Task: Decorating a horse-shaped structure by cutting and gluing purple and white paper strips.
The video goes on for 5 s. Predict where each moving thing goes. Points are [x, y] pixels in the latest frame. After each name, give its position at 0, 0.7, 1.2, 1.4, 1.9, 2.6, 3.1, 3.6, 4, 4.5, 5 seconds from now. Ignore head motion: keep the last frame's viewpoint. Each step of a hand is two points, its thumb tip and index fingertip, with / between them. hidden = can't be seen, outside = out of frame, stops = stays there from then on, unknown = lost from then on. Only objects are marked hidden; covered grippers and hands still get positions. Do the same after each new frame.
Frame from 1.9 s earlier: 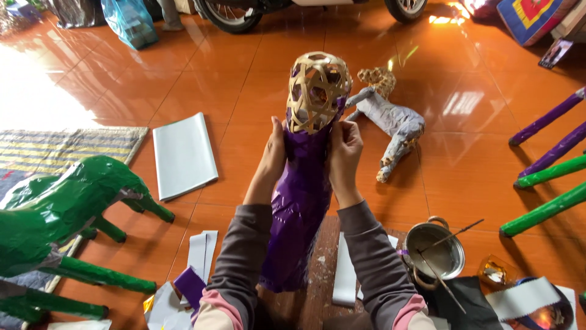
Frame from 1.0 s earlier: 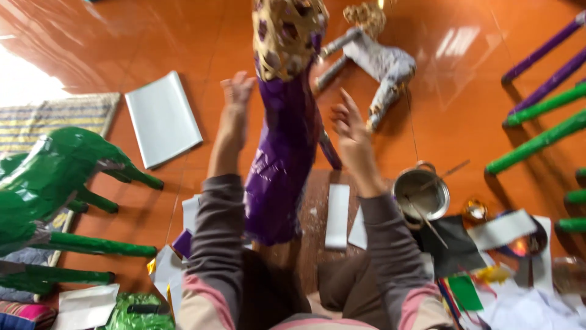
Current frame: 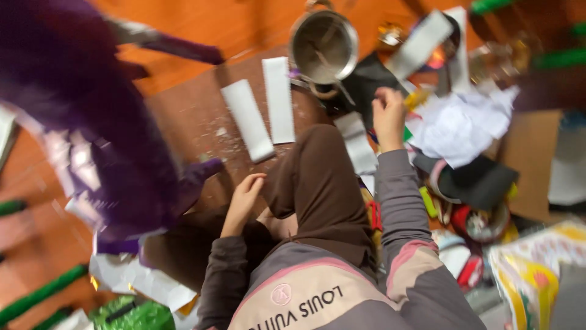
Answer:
wooden glue stick: [335, 80] [335, 80] [335, 80] [318, 67] [273, 108] [228, 185] [252, 208] [225, 163] [237, 157] [245, 152] [237, 168]
purple and white paper strip: [353, 133] [357, 125] [257, 149] [248, 155] [242, 157] [255, 170] [252, 163] [248, 160] [245, 160] stops
left hand: [261, 180]/[266, 174] [270, 179]/[270, 166] [246, 177]/[245, 165] [253, 174]/[247, 165] [251, 171]/[246, 163] [253, 169]/[251, 164] [248, 168]/[250, 166] stops
right hand: [372, 102]/[376, 94] [350, 135]/[351, 136] [318, 99]/[318, 92] [334, 91]/[329, 77] [307, 130]/[300, 115] [273, 188]/[258, 176] [291, 217]/[283, 204] [261, 178]/[249, 162] [271, 174]/[259, 158] [275, 171]/[263, 156] [265, 183]/[253, 171]

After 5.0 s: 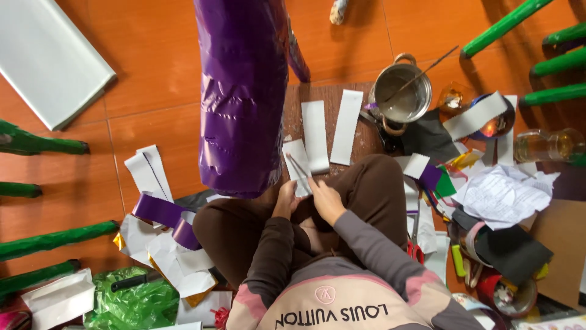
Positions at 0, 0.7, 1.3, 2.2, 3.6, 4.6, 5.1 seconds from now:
wooden glue stick: [299, 169] [405, 119] stops
purple and white paper strip: [297, 167] [307, 182] [312, 186] [305, 173] outside outside outside
left hand: [299, 176]/[297, 176] [298, 180]/[304, 170] [314, 191]/[306, 176] [268, 191]/[264, 189] outside outside outside
right hand: [317, 191]/[309, 177] [317, 188]/[315, 187] [323, 176]/[322, 179] [339, 157]/[331, 153] outside outside outside

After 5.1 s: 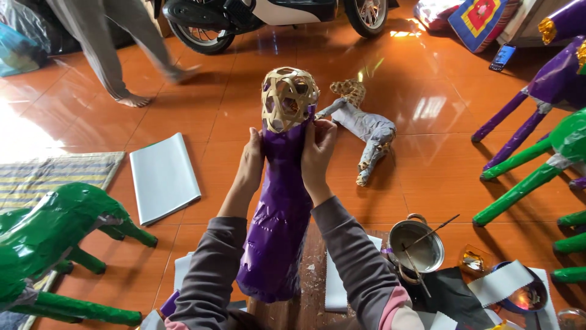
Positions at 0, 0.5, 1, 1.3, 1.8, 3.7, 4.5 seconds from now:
wooden glue stick: [416, 270] [416, 270] [416, 270] [416, 270] [416, 270] [416, 270] [411, 258]
purple and white paper strip: [446, 323] [446, 323] [446, 323] [446, 323] [446, 323] [445, 326] [333, 298]
left hand: [255, 125]/[278, 122] [246, 128]/[269, 119] [254, 129]/[275, 126] [253, 125]/[272, 124] [250, 124]/[274, 120] outside [325, 318]/[324, 310]
right hand: [312, 122]/[316, 123] [321, 137]/[322, 130] [296, 158]/[307, 139] [307, 152]/[306, 136] [299, 153]/[306, 125] outside [409, 276]/[411, 268]

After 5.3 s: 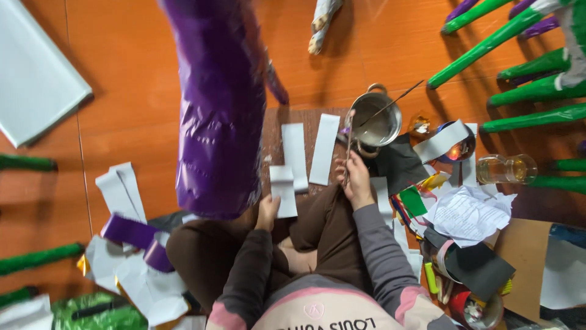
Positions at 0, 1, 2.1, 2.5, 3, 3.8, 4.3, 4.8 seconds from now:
wooden glue stick: [349, 147] [285, 215] [274, 192] [289, 201] [292, 194] [445, 247] stops
purple and white paper strip: [283, 190] [281, 192] [279, 192] [280, 192] [279, 191] [290, 160] [314, 163] [306, 187]
left hand: [282, 196]/[280, 199] [279, 200]/[272, 197] [281, 207]/[272, 200] [281, 207]/[271, 200] [279, 204]/[268, 196] [282, 158]/[282, 149] [304, 161]/[301, 147] [268, 205]/[262, 200]
right hand: [348, 159]/[348, 149] [318, 234]/[310, 221] [297, 214]/[288, 195] [308, 219]/[301, 202] [309, 208]/[302, 192] [376, 199]/[368, 186] [327, 183]/[327, 182] [368, 150]/[362, 157]

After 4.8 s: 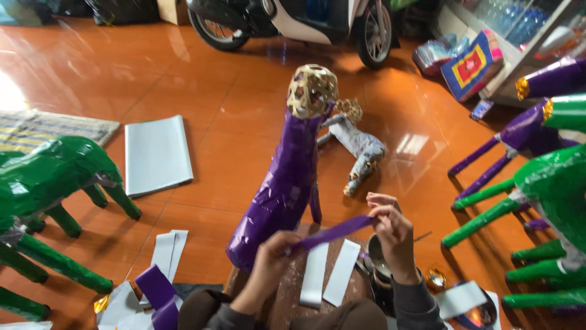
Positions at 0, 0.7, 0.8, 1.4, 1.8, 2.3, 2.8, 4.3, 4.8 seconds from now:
wooden glue stick: [407, 258] [407, 258] [407, 258] [407, 258] [407, 258] hidden hidden [402, 270] [387, 264]
purple and white paper strip: [334, 232] [306, 117] [305, 116] [306, 122] [304, 117] [307, 117] [314, 117] hidden hidden
white paper strip: [314, 273] [314, 273] [314, 273] [314, 273] [314, 273] [314, 273] [314, 273] [296, 296] [295, 297]
left hand: [303, 253]/[302, 244] [279, 102]/[283, 108] [279, 101]/[284, 108] [288, 112]/[285, 107] [272, 109]/[279, 105] [284, 98]/[287, 86] [214, 165]/[231, 159] [285, 321]/[281, 310] [281, 315]/[282, 308]
right hand: [373, 217]/[369, 220] [327, 126]/[322, 132] [328, 125]/[322, 131] [319, 124]/[319, 132] [340, 123]/[344, 119] [327, 100]/[342, 97] [333, 214]/[333, 211] [408, 281]/[406, 286] [394, 285]/[392, 284]

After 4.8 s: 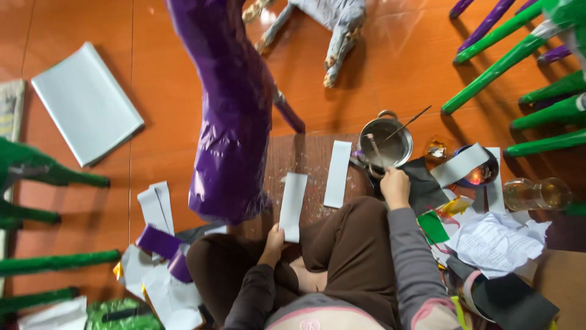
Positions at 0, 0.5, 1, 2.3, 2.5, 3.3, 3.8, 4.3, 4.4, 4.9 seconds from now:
wooden glue stick: [378, 154] [380, 168] [380, 168] [361, 160] [356, 157] [285, 214] [305, 236] [307, 250] [307, 234] [293, 213]
white paper strip: [292, 207] [289, 208] [281, 212] [290, 246] stops
purple and white paper strip: hidden [395, 224] [392, 223] [282, 213] [285, 213] [294, 221] stops
left hand: [283, 226]/[283, 220] [287, 236]/[284, 225] [286, 246]/[271, 221] [283, 215]/[279, 202] [281, 213]/[276, 202] [289, 227]/[286, 223] [286, 212]/[279, 217] [287, 217]/[284, 217] [293, 222]/[289, 224] [292, 229]/[290, 229]
right hand: [388, 173]/[386, 171] [416, 209]/[421, 204] [399, 228]/[402, 235] [357, 175]/[364, 169] [356, 177]/[355, 172] [299, 230]/[291, 215] [326, 260]/[319, 246] [325, 272]/[317, 260] [327, 258]/[321, 245] [307, 238]/[302, 220]

